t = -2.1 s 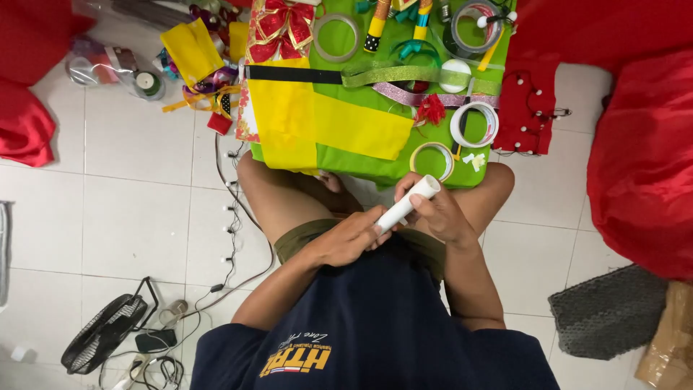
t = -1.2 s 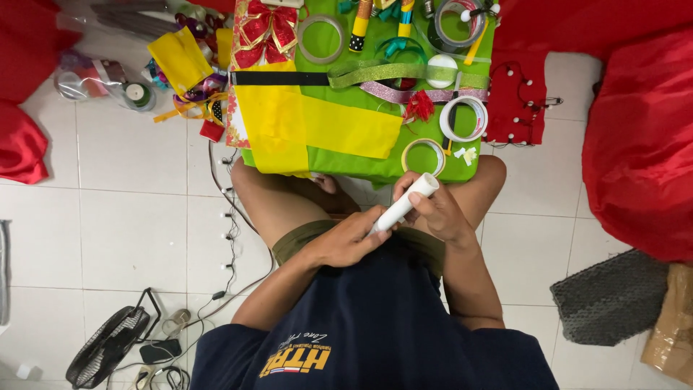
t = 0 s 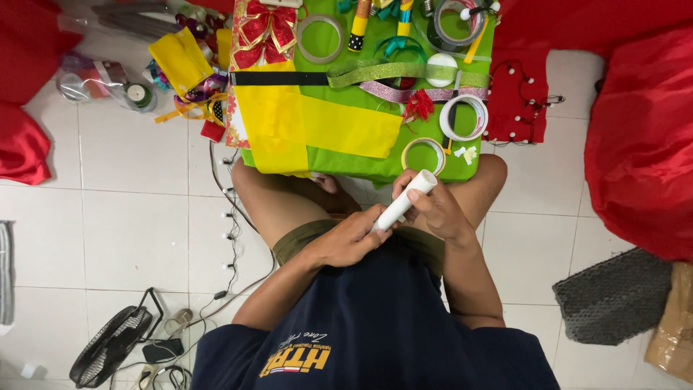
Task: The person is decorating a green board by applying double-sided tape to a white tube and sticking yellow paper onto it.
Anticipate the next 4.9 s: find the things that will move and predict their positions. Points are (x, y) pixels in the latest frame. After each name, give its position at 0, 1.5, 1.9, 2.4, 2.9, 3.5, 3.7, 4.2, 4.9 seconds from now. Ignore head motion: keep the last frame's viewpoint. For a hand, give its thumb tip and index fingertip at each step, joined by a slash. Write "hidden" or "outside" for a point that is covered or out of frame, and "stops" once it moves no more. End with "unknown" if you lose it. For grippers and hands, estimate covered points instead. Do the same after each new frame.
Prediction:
white plastic tube: (402, 204) (402, 205) (367, 174) (357, 167) (353, 165) (352, 164) (353, 163) (349, 161) (354, 166)
left hand: (382, 233)/(392, 227) (379, 233)/(398, 224) (372, 201)/(380, 177) (377, 206)/(368, 175) (371, 199)/(364, 173) (370, 196)/(362, 172) (370, 194)/(364, 172) (366, 191)/(360, 171) (361, 180)/(361, 160)
right hand: (407, 188)/(392, 195) (414, 182)/(396, 189) (401, 195)/(404, 180) (386, 203)/(384, 198) (469, 158)/(470, 158) (467, 156)/(467, 159) (469, 159)/(470, 156) (466, 161)/(472, 157) (355, 210)/(353, 195)

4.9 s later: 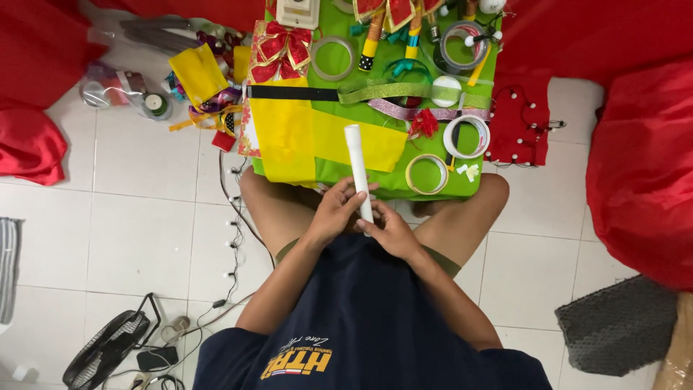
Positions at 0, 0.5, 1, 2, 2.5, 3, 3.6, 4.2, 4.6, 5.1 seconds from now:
white plastic tube: (360, 180) (363, 189) (341, 149) (344, 153) (346, 148) (345, 151) (343, 149) (342, 142) stops
left hand: (366, 193)/(367, 174) (363, 192)/(366, 175) (289, 170)/(288, 158) (319, 158)/(325, 144) (334, 151)/(344, 141) (330, 150)/(339, 145) (335, 159)/(340, 143) (346, 165)/(346, 145) (352, 179)/(358, 172) (344, 182)/(352, 178)
right hand: (359, 222)/(358, 208) (365, 224)/(366, 209) (372, 168)/(370, 155) (389, 184)/(389, 174) (394, 196)/(390, 192) (383, 185)/(385, 173) (363, 180)/(368, 164) (417, 167)/(421, 157) (468, 165)/(475, 152) (464, 148)/(467, 140)

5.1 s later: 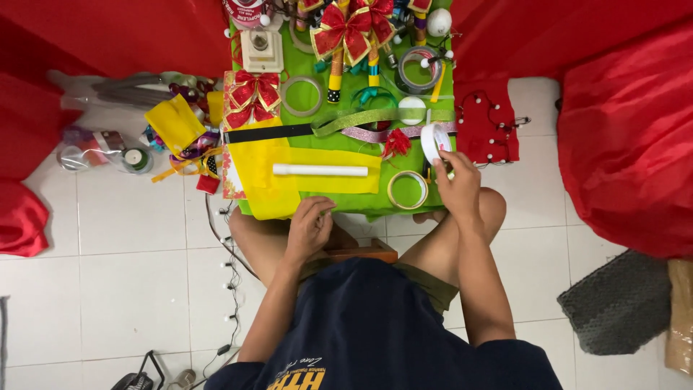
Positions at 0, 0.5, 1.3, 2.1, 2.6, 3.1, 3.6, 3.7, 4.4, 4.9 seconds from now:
white double-sided tape roll: (435, 143) (382, 202) (375, 213) (375, 214) (372, 219) (385, 238) (369, 217) (363, 217) (347, 204) (335, 206)
black-handled knife: (427, 147) (427, 147) (427, 147) (427, 147) (427, 147) (427, 147) (428, 142) (428, 140) (423, 171) (398, 244)
left hand: (328, 210)/(335, 206) (365, 225)/(358, 204) (357, 235)/(350, 210) (357, 223)/(354, 221) (342, 216)/(343, 217) (368, 249)/(376, 234) (352, 229)/(368, 224) (348, 228)/(366, 224) (341, 222)/(348, 219) (341, 235)/(343, 211)
right hand: (436, 161)/(438, 153) (393, 213)/(397, 212) (376, 234)/(380, 225) (373, 234)/(376, 226) (372, 239)/(378, 228) (386, 243)/(378, 231) (419, 156)/(433, 143) (424, 153)/(435, 140) (421, 178)/(429, 164) (399, 250)/(395, 238)

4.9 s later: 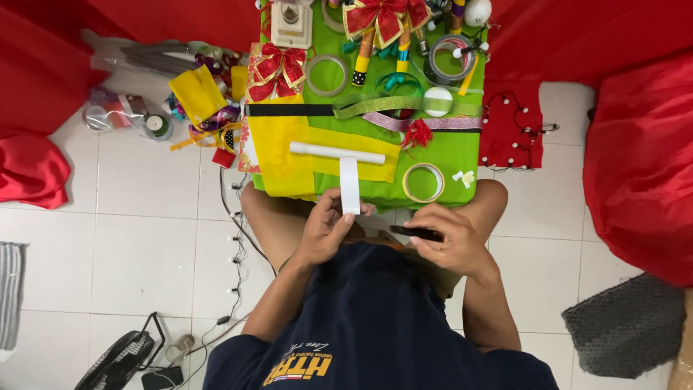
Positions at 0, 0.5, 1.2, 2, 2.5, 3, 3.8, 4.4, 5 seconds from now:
black-handled knife: (409, 231) (389, 225) (380, 223) (374, 219) (377, 218) (376, 216) (376, 214) (377, 213) (384, 210)
left hand: (352, 215)/(357, 192) (355, 223)/(360, 203) (359, 222)/(363, 208) (361, 217)/(366, 208) (358, 217)/(359, 201) (358, 216)/(360, 202) (357, 214)/(359, 198) stops
right hand: (410, 238)/(407, 225) (409, 229)/(402, 221) (401, 226)/(394, 221) (392, 223)/(385, 221) (397, 222)/(392, 218) (394, 220)/(388, 216) (395, 218)/(388, 214) (394, 217)/(389, 215) (399, 216)/(396, 214)

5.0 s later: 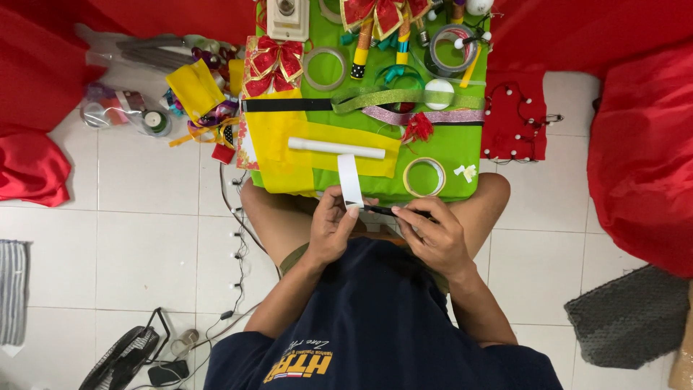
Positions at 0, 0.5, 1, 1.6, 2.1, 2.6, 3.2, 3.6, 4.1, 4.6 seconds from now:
white double-sided tape roll: (350, 181) (332, 178) (349, 186) (381, 215) (444, 144) (454, 135) (430, 172) (435, 166) stops
black-handled knife: (382, 210) (433, 191) (473, 116) (463, 119) stops
small white piece of tape: (354, 206) hidden hidden hidden (316, 187) (330, 193) (340, 192) (342, 193) (349, 199) (368, 206)
left hand: (355, 209)/(358, 193) (338, 204)/(337, 185) (347, 210)/(352, 191) (368, 228)/(383, 222) (315, 187)/(342, 176) (328, 193)/(350, 187) (340, 193)/(358, 188) (341, 193)/(359, 190) (350, 201)/(361, 192) (368, 210)/(374, 195)
right hand: (399, 213)/(396, 211) (437, 197)/(440, 187) (467, 128)/(477, 120) (407, 212)/(388, 177) (445, 162)/(460, 149) (447, 148)/(466, 144) (419, 186)/(439, 180) (422, 183)/(445, 179) (427, 193)/(450, 182) (379, 211)/(375, 207)

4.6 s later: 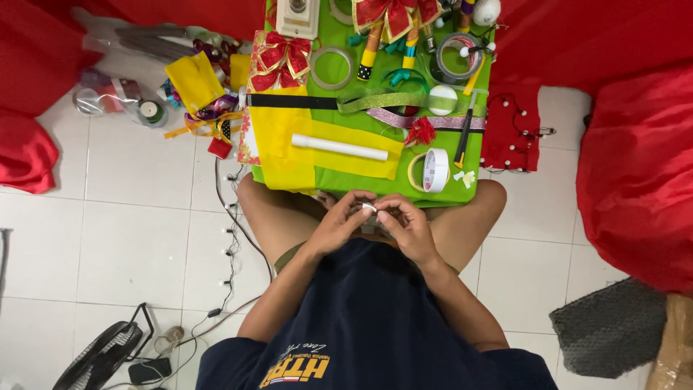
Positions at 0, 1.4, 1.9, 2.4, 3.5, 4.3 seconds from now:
small white piece of tape: (369, 207) (373, 206) (373, 214) (372, 217) (338, 164) (332, 165)
left hand: (369, 211)/(376, 196) (366, 207)/(367, 199) (370, 216)/(368, 200) (370, 222)/(370, 204) (307, 178)/(312, 163) (315, 180)/(320, 162)
right hand: (381, 212)/(377, 207) (379, 207)/(378, 205) (379, 213)/(379, 205) (379, 223)/(378, 207) (341, 168)/(338, 159) (338, 167)/(335, 159)

